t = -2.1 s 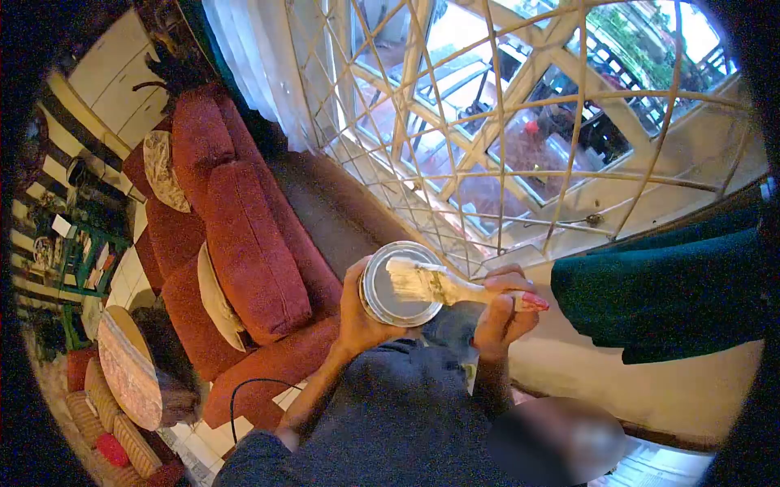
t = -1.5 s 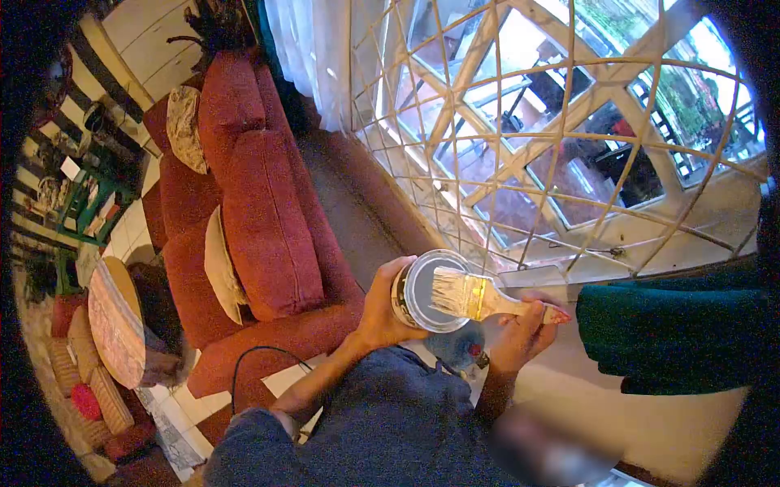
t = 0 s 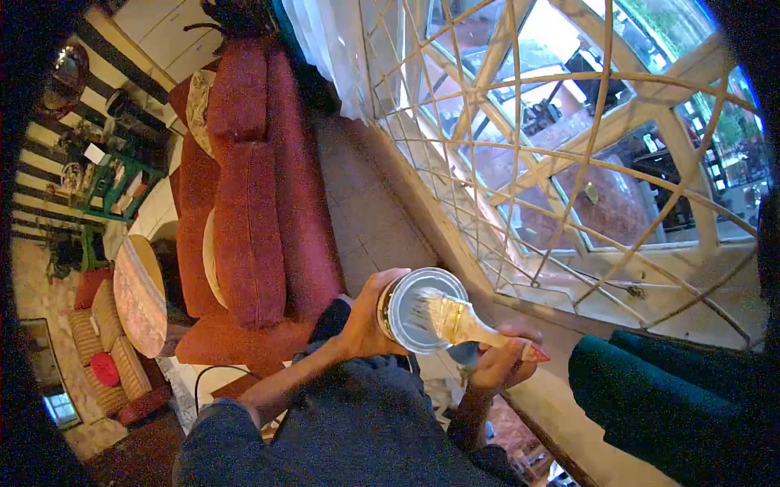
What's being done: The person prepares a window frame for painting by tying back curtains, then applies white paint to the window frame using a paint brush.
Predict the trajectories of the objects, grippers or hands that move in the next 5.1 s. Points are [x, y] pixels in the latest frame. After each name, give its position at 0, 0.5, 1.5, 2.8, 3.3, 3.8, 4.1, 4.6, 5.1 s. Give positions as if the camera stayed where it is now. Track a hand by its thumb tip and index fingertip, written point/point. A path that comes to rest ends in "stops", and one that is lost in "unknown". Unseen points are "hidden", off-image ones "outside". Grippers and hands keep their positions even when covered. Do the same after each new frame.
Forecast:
open paint can with dark label: [423, 310] [410, 298] [301, 172] [339, 171] [365, 168] [371, 162] [365, 148] [342, 119] [318, 106]
wooden paint brush with red tip: [477, 328] [468, 311] [308, 150] [362, 133] [408, 128] [432, 151] [425, 143] [390, 113] [378, 116]
left hand: [419, 348]/[400, 275] [413, 345]/[381, 268] [305, 207]/[281, 154] [346, 200]/[326, 146] [370, 203]/[345, 145] [382, 204]/[341, 141] [370, 188]/[343, 129] [337, 146]/[327, 100] [315, 130]/[307, 92]
right hand: [515, 341]/[513, 334] [512, 333]/[508, 316] [332, 136]/[330, 146] [379, 135]/[379, 144] [448, 140]/[445, 145] [475, 153]/[474, 162] [465, 145]/[470, 145] [424, 116]/[413, 117] [389, 129]/[379, 127]

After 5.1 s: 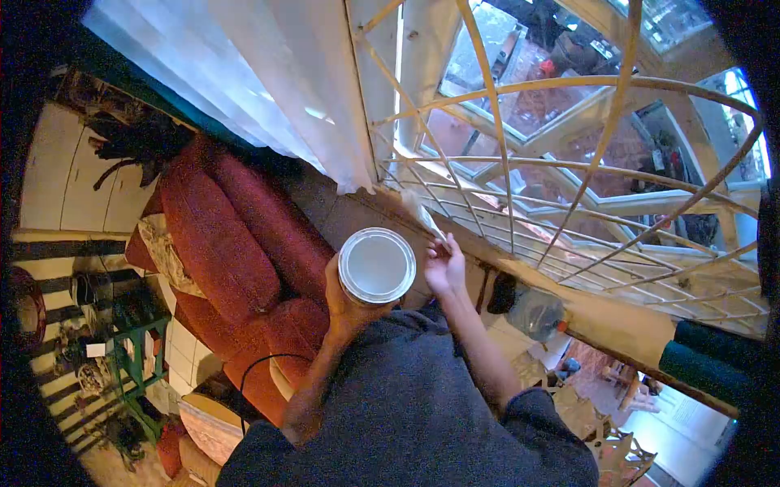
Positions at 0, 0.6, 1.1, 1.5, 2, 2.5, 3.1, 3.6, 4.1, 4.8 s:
open paint can with dark label: [377, 267] [352, 264] [344, 265] [340, 268] [329, 259] [331, 258] [333, 257] [331, 259] [329, 250] [323, 256]
wooden paint brush with red tip: [429, 222] [405, 193] [404, 165] [398, 159] [400, 164] [395, 164] [395, 161] [397, 164] [400, 168] [401, 160]
left hand: [396, 299]/[347, 254] [377, 293]/[325, 255] [373, 299]/[329, 260] [369, 302]/[323, 260] [361, 289]/[309, 258] [358, 293]/[325, 251] [361, 290]/[327, 253] [359, 289]/[313, 256] [356, 281]/[311, 244] [353, 289]/[314, 254]
right hand: [451, 233]/[441, 237] [423, 208]/[410, 203] [403, 176]/[405, 179] [396, 161]/[401, 169] [402, 169]/[401, 175] [398, 173]/[404, 175] [397, 163]/[400, 171] [405, 168]/[404, 171] [403, 163]/[402, 168] [414, 157]/[413, 160]

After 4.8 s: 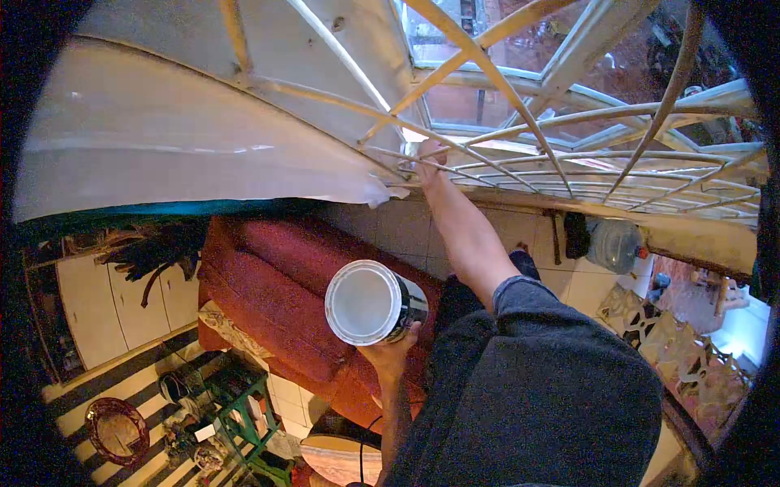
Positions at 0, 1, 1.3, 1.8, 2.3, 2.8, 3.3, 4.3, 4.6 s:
open paint can with dark label: [373, 303] [366, 298] [362, 296] [365, 297] [361, 291] [357, 297] [365, 299] [370, 286] [371, 287]
left hand: [417, 325]/[363, 305] [406, 317]/[350, 303] [402, 312]/[344, 304] [405, 311]/[345, 307] [398, 304]/[341, 299] [394, 313]/[338, 305] [399, 316]/[341, 309] [403, 304]/[343, 291] [404, 305]/[348, 294]
right hand: [428, 142]/[429, 144] [435, 130]/[434, 130] [437, 130]/[436, 130] [437, 131]/[435, 130] [440, 133]/[438, 132] [445, 134]/[443, 131] [425, 131]/[424, 134] [442, 140]/[436, 142] [432, 136]/[431, 138]

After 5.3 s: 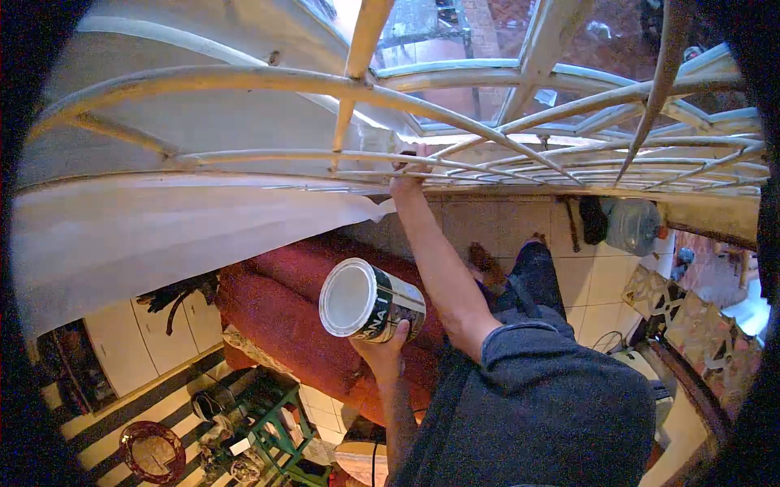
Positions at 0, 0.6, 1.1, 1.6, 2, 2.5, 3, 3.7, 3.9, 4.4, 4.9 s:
open paint can with dark label: [370, 301] [373, 304] [376, 302] [378, 302] [383, 302] [390, 301] [434, 328] [521, 354] [508, 352] [456, 360] [461, 376]
wooden paint brush with red tip: [397, 155] [410, 157] [403, 155] [398, 163] [405, 167] [422, 203] [475, 212] [550, 236] [553, 229] [510, 244] [410, 214]
left hand: [405, 322]/[346, 309] [406, 322]/[350, 311] [409, 322]/[353, 307] [411, 321]/[353, 304] [414, 322]/[360, 307] [429, 324]/[373, 309] [480, 343]/[421, 330] [566, 356]/[506, 361] [554, 358]/[489, 362] [502, 372]/[438, 366] [505, 385]/[450, 381]
right hand: [418, 143]/[414, 146] [434, 145]/[430, 150] [415, 154]/[410, 151] [404, 163]/[408, 164] [406, 171]/[406, 168] [434, 227]/[422, 216] [492, 227]/[480, 215] [562, 237]/[558, 230] [566, 218]/[566, 218] [531, 239]/[526, 228] [423, 217]/[416, 208]

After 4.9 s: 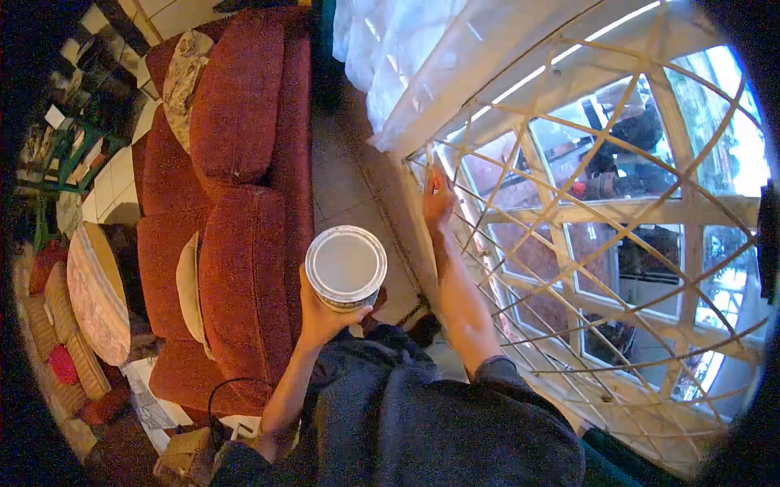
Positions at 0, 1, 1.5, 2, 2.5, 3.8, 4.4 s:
open paint can with dark label: [346, 268] [334, 269] [332, 266] [329, 262] [332, 260] [323, 255] [317, 253]
wooden paint brush with red tip: [431, 167] [434, 168] [429, 171] [435, 163] [432, 160] [454, 157] [454, 149]
right hand: [433, 177]/[437, 170] [429, 186]/[431, 181] [430, 189]/[432, 185] [432, 170]/[433, 167] [434, 166]/[436, 164] [454, 171]/[457, 165] [449, 160]/[451, 162]

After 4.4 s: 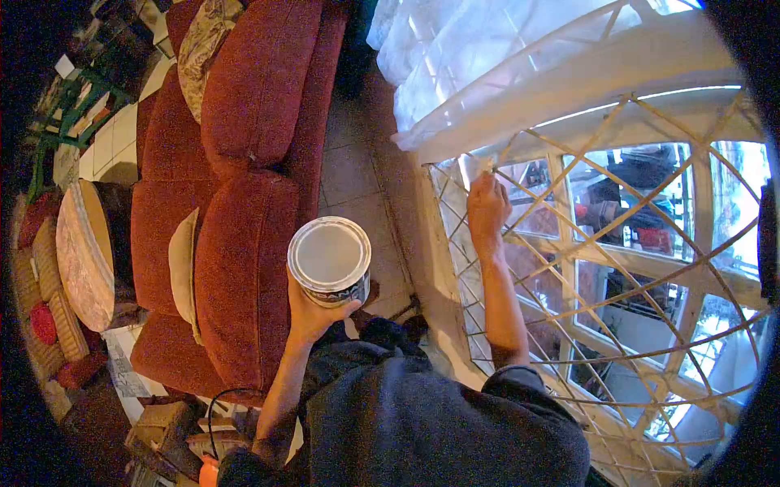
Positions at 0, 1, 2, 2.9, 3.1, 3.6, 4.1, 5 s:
open paint can with dark label: [330, 262] [380, 263] [394, 286] [392, 279] [393, 278] [397, 283] [399, 283] [391, 301]
wooden paint brush with red tip: [487, 169] [528, 309] [616, 292] [663, 296] [611, 291] [555, 325] [546, 325] [545, 420]
left hand: [355, 305]/[309, 254] [389, 313]/[367, 241] [399, 341]/[375, 262] [400, 331]/[374, 253] [399, 328]/[374, 251] [404, 334]/[383, 258] [395, 328]/[383, 258] [363, 337]/[384, 288]
right hand: [480, 180]/[482, 182] [525, 323]/[533, 320] [602, 307]/[612, 307] [652, 315]/[660, 312] [607, 307]/[613, 303] [547, 335]/[552, 337] [536, 335]/[543, 334] [532, 436]/[535, 431]

